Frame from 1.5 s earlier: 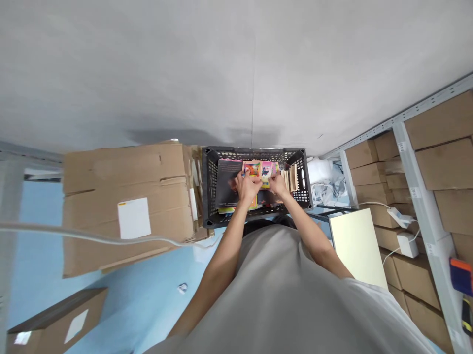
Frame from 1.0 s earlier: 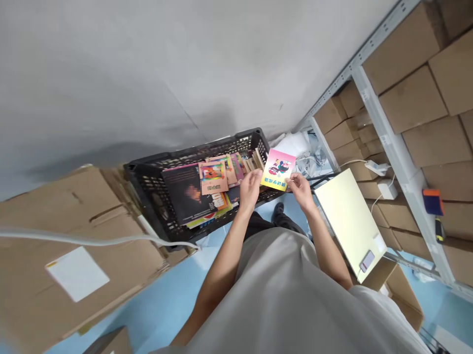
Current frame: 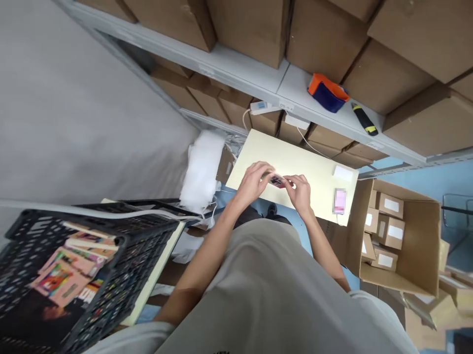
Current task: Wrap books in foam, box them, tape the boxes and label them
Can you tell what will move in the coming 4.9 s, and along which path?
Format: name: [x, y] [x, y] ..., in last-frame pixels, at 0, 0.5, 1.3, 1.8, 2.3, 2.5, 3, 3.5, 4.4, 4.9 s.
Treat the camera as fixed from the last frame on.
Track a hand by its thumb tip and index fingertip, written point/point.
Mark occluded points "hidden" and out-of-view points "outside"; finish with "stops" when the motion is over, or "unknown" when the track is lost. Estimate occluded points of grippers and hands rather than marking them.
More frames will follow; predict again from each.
small yellow and pink cartoon book: [277, 180] [287, 167] [277, 161] [284, 161] [287, 151] [286, 158] [284, 160] [287, 155] [280, 155] [282, 158]
left hand: [275, 174]/[275, 169] [280, 169]/[276, 170] [269, 171]/[272, 167] [276, 160]/[274, 165] [285, 163]/[285, 162] [283, 166]/[283, 161] [274, 159]/[272, 161] [285, 167]/[287, 168] [271, 155]/[267, 158] [277, 166]/[279, 160]
right hand: [282, 178]/[280, 180] [291, 174]/[293, 175] [274, 164]/[277, 167] [289, 159]/[289, 163] [279, 162]/[283, 159] [290, 160]/[287, 163] [291, 161]/[292, 162] [282, 161]/[283, 162] [293, 161]/[295, 155] [286, 162]/[283, 164]

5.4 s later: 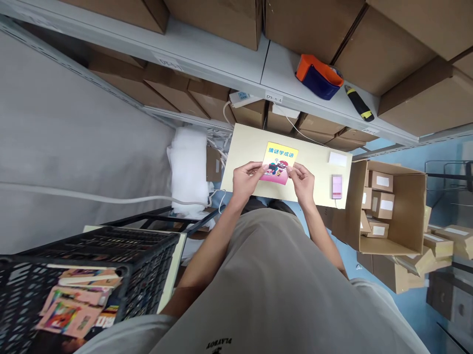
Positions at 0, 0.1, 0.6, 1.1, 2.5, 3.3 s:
small yellow and pink cartoon book: [279, 163] [274, 158] [282, 157] [280, 165] [273, 161] [242, 155]
left hand: [271, 166]/[267, 165] [265, 162]/[263, 162] [282, 172]/[283, 170] [269, 164]/[265, 162] [262, 161]/[264, 162] [238, 168]/[239, 166]
right hand: [289, 166]/[287, 163] [295, 163]/[293, 158] [282, 162]/[281, 166] [284, 167]/[281, 165] [281, 168]/[289, 154] [245, 158]/[251, 162]

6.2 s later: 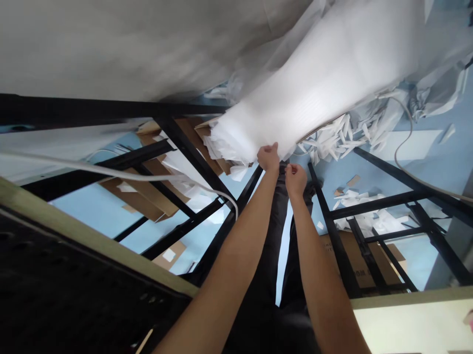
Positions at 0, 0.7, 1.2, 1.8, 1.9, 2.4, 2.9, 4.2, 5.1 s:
white foam wrapping sheet: hidden hidden hidden [272, 126] [272, 126] [273, 125] [282, 119] [432, 339] [399, 301]
left hand: [275, 142]/[274, 146] [269, 142]/[269, 148] [263, 138]/[269, 143] [285, 133]/[280, 141] [285, 133]/[281, 141] [267, 137]/[265, 140] [267, 115]/[302, 115] outside/[456, 337] [409, 327]/[419, 321]
right hand: [288, 165]/[286, 167] [282, 154]/[284, 144] [288, 150]/[286, 152] [293, 144]/[290, 143] [291, 144]/[289, 144] [292, 142]/[290, 144] [325, 159]/[319, 158] outside [406, 333]/[405, 326]

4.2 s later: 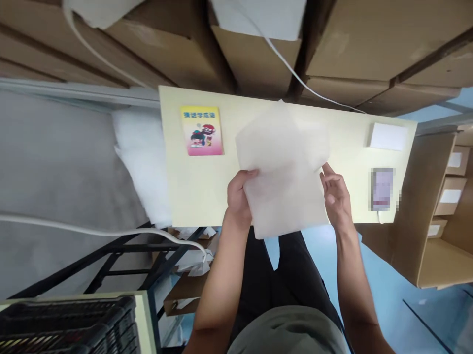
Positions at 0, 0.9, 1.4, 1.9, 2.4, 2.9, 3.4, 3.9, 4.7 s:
small yellow and pink cartoon book: [202, 131] [202, 131] [202, 131] [202, 131] [202, 131] [202, 131] [198, 129] [236, 150] [265, 169]
white foam wrapping sheet: [283, 172] [318, 167] [324, 165] [299, 170] [292, 167] [293, 165] [296, 167] stops
left hand: [250, 166]/[253, 161] [315, 176]/[312, 165] [314, 170]/[312, 171] [258, 166]/[252, 175] [246, 167]/[237, 160] [275, 172]/[282, 164] [181, 141]/[185, 139] [218, 161]/[218, 160] [248, 178]/[250, 176]
right hand: [323, 195]/[320, 182] [337, 179]/[337, 174] [327, 183]/[325, 180] [283, 191]/[281, 179] [303, 171]/[319, 152] [285, 166]/[288, 147] [207, 155]/[203, 140] [255, 159]/[258, 146] [278, 176]/[277, 171]

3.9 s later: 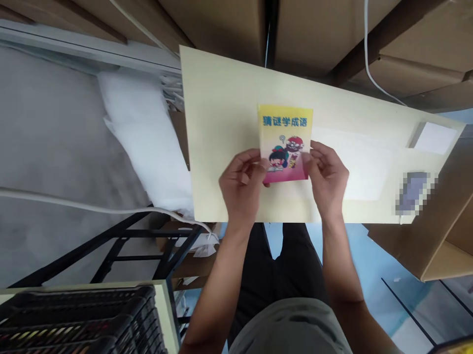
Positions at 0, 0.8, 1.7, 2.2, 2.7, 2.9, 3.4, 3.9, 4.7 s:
small yellow and pink cartoon book: [285, 144] [299, 165] [294, 164] [294, 163] [294, 164] [305, 166] [323, 167] stops
white foam wrapping sheet: [329, 163] [329, 163] [329, 164] [331, 164] [331, 162] [339, 163] [353, 164] [350, 159] [340, 160]
left hand: [267, 156]/[262, 153] [282, 173]/[284, 171] [278, 172]/[275, 169] [292, 172]/[292, 161] [290, 165]/[287, 164] [302, 168]/[300, 167] [328, 157]/[335, 150] [343, 133]/[330, 144] [345, 138]/[330, 136]
right hand: [305, 156]/[305, 140] [314, 173]/[312, 167] [310, 173]/[311, 164] [309, 172]/[308, 161] [310, 172]/[308, 160] [319, 179]/[317, 166] [331, 189]/[324, 186] [342, 186]/[335, 180] [338, 181]/[332, 182]

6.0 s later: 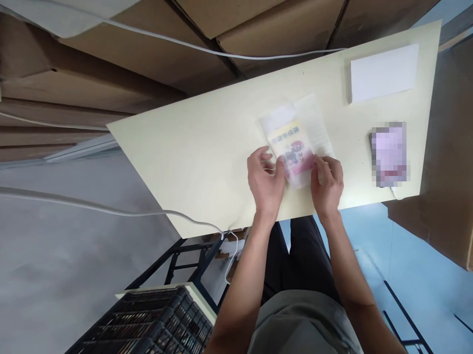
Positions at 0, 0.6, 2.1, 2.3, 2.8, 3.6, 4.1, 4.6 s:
small yellow and pink cartoon book: [292, 149] [262, 157] [152, 179] [127, 173] [128, 149] [123, 185] stops
white foam wrapping sheet: [295, 143] [259, 154] [150, 177] [125, 171] [126, 148] [123, 185] stops
left hand: [284, 155]/[272, 149] [261, 161]/[247, 162] [157, 180]/[155, 179] [139, 172]/[130, 172] [132, 162]/[133, 154] [101, 340]/[97, 335] outside outside
right hand: [317, 168]/[309, 154] [284, 175]/[275, 166] [188, 181]/[194, 176] [159, 173]/[163, 169] [168, 164]/[173, 156] [151, 257]/[159, 236] outside outside

